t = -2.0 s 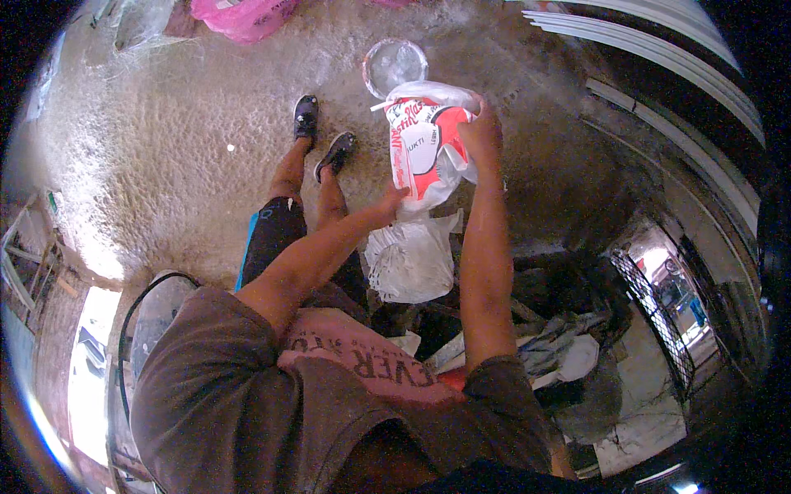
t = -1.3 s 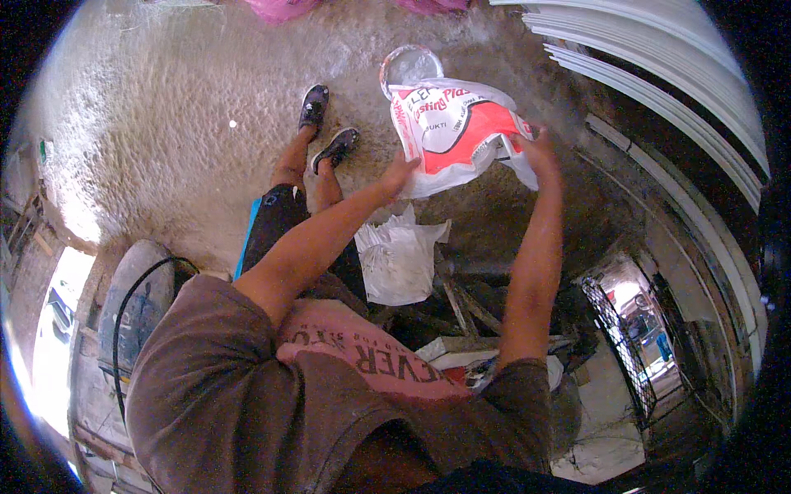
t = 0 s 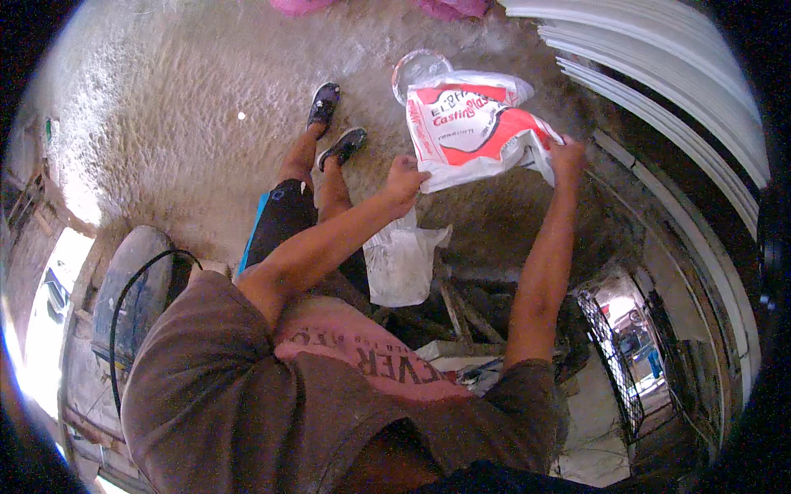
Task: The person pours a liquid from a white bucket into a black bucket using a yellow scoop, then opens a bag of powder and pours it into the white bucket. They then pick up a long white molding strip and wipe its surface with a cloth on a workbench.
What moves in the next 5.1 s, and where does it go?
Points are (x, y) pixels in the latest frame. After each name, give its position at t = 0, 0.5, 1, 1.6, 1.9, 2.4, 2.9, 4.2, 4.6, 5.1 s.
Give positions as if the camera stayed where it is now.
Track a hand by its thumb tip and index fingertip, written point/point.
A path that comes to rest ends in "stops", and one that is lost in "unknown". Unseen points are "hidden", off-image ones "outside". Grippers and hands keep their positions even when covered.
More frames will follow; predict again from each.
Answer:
white and red plaster bag: (470, 128) (473, 130) (470, 130) (470, 136) (476, 141) (471, 127) (481, 198) (567, 342) (491, 474) (470, 427)
left hand: (431, 174)/(414, 157) (437, 191)/(424, 168) (428, 190)/(421, 169) (420, 206)/(417, 177) (414, 198)/(411, 169) (407, 202)/(409, 174) (449, 89)/(445, 103) (545, 252)/(552, 247) (547, 251)/(545, 241) (403, 171)/(395, 166)
right hand: (555, 142)/(567, 139) (554, 139)/(566, 139) (540, 142)/(552, 140) (526, 159)/(552, 155) (543, 145)/(562, 139) (537, 144)/(543, 141) (497, 285)/(499, 281) (519, 377)/(526, 376) (474, 423)/(476, 425) (476, 404)/(477, 408)

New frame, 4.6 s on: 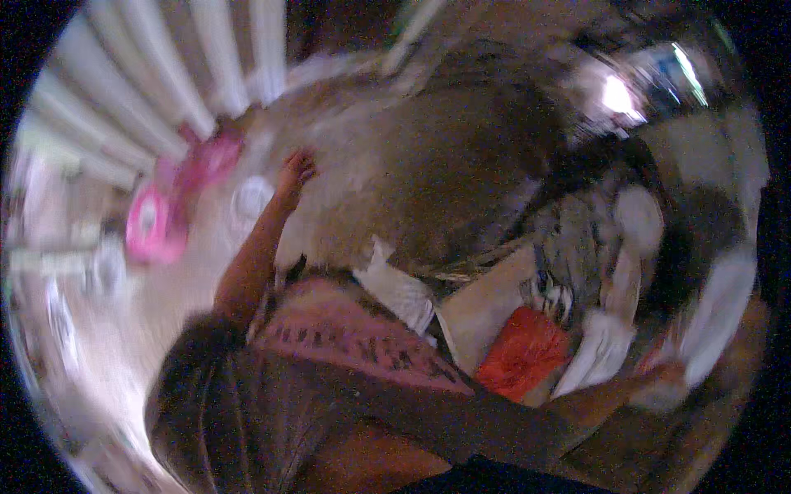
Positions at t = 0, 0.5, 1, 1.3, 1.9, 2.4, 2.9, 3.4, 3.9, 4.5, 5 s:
white and red plaster bag: (702, 324) (625, 326) hidden hidden hidden hidden hidden hidden hidden hidden hidden
left hand: (297, 155)/(303, 154) (239, 244)/(241, 248) (206, 318)/(210, 317) (194, 372)/(197, 369) (180, 418)/(182, 414) (112, 410)/(115, 409) (82, 400)/(85, 398) (71, 395)/(74, 394) unknown
right hand: (618, 319)/(623, 317) (600, 304)/(607, 305) (422, 205)/(436, 193) (223, 246)/(216, 229) (166, 276)/(173, 268) (59, 327)/(61, 321) (29, 325)/(28, 321) unknown

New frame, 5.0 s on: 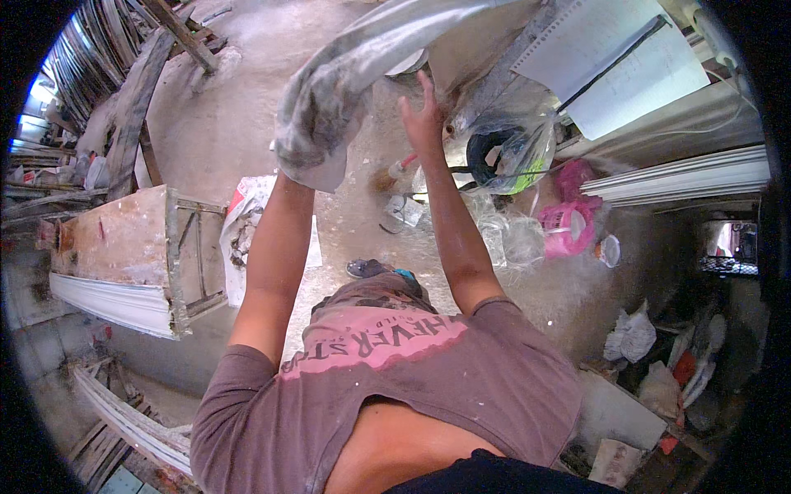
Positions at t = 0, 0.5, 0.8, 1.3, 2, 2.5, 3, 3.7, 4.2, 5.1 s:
gray cloth: (358, 68) (429, 85) (422, 76) (454, 106) (469, 56) (485, 35) (455, 57) hidden hidden hidden
left hand: (322, 73)/(362, 67) (342, 99)/(345, 89) (349, 135)/(362, 122) (355, 132)/(385, 125) (427, 116)/(402, 96) (360, 123)/(413, 107) (348, 123)/(371, 130) (182, 387)/(184, 376) (198, 440)/(197, 431) (140, 435)/(140, 432)
right hand: (410, 98)/(426, 85) (341, 151)/(357, 132) (362, 166)/(351, 126) (410, 54)/(390, 44) (391, 16)/(402, 2) outside (393, 125)/(368, 122) (160, 289)/(165, 283) (157, 368)/(152, 365) (119, 379)/(118, 375)

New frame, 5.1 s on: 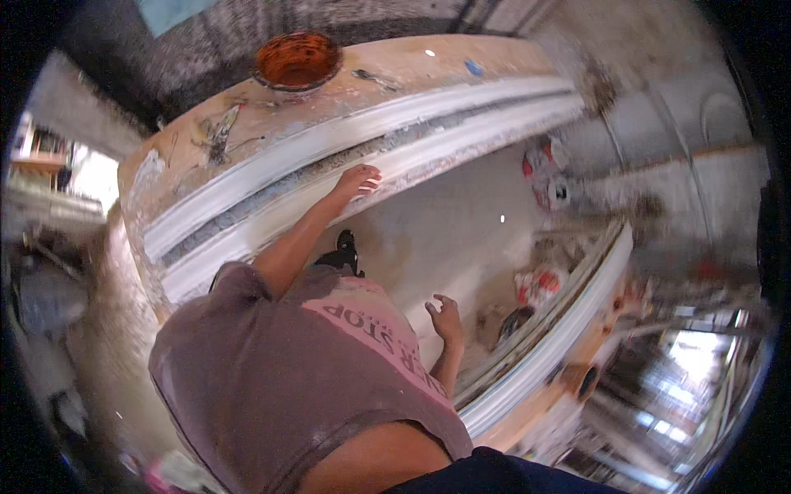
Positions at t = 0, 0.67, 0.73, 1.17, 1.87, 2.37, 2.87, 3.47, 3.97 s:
small paintbrush: (377, 80) (368, 75) (364, 78) (321, 186) (269, 447) (272, 489) outside outside outside
left hand: (372, 170)/(377, 173) (283, 193)/(286, 189) (270, 215)/(272, 210) (309, 355)/(308, 350) (314, 479)/(316, 481) (299, 486)/outside stops
right hand: (429, 304)/(438, 294) (381, 86)/(383, 77) (383, 79)/(384, 67) (362, 68)/(368, 61) (268, 436)/(262, 437) (268, 484)/(266, 483) (282, 492)/(281, 490) outside outside

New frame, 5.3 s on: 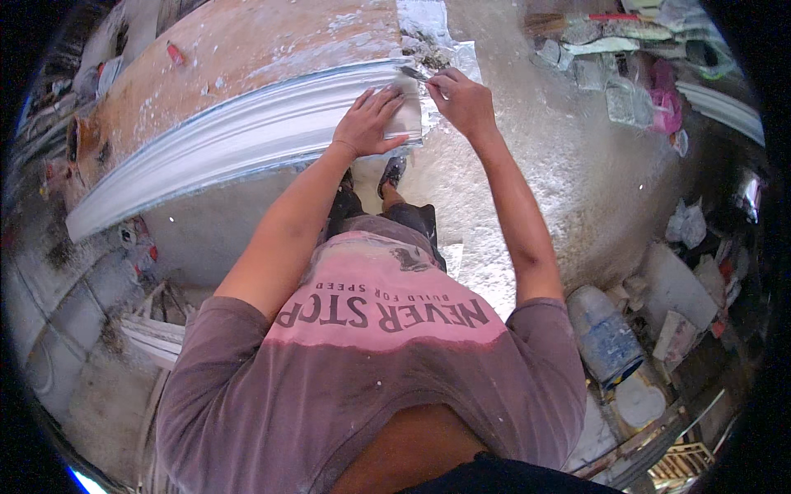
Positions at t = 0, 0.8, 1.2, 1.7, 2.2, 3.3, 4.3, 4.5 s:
small paintbrush: (420, 78) (255, 95) (193, 122) (336, 91) (340, 80) (188, 122) (217, 106) (171, 129)
left hand: (407, 135)/(405, 98) (280, 151)/(276, 130) (253, 160)/(252, 141) (253, 125)/(235, 98) (262, 119)/(249, 91) (216, 163)/(193, 154) (155, 190)/(148, 177) (155, 191)/(148, 177)
right hand: (433, 85)/(436, 83) (268, 93)/(271, 88) (204, 124)/(208, 120) (331, 89)/(327, 91) (373, 68)/(383, 68) (206, 116)/(209, 114) (211, 113)/(223, 110) (171, 134)/(179, 126)

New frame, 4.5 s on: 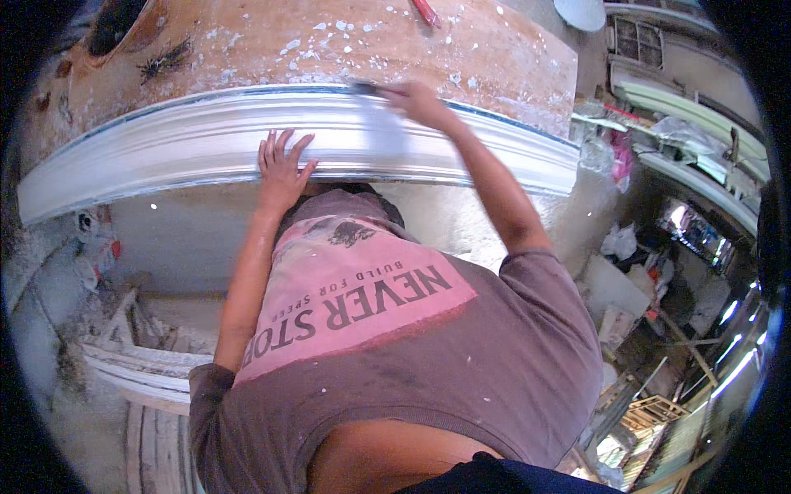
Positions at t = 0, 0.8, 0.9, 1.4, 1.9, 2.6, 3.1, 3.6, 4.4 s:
small paintbrush: (373, 89) (217, 100) (150, 108) (236, 88) (157, 109) (111, 177) (125, 156) (114, 125) (100, 129)
left hand: (315, 162)/(311, 136) (227, 157)/(205, 140) (210, 155)/(188, 140) (151, 162)/(126, 155) (122, 169)/(96, 174) (84, 203)/(79, 207) (100, 189)/(86, 188) (114, 176)/(101, 165) (64, 188)/(60, 185)
right hand: (385, 97)/(382, 91) (233, 99)/(227, 97) (169, 109)/(168, 110) (233, 94)/(248, 96) (156, 117)/(159, 106) (118, 174)/(110, 175) (137, 165)/(127, 156) (123, 129)/(123, 122) (100, 131)/(108, 127)

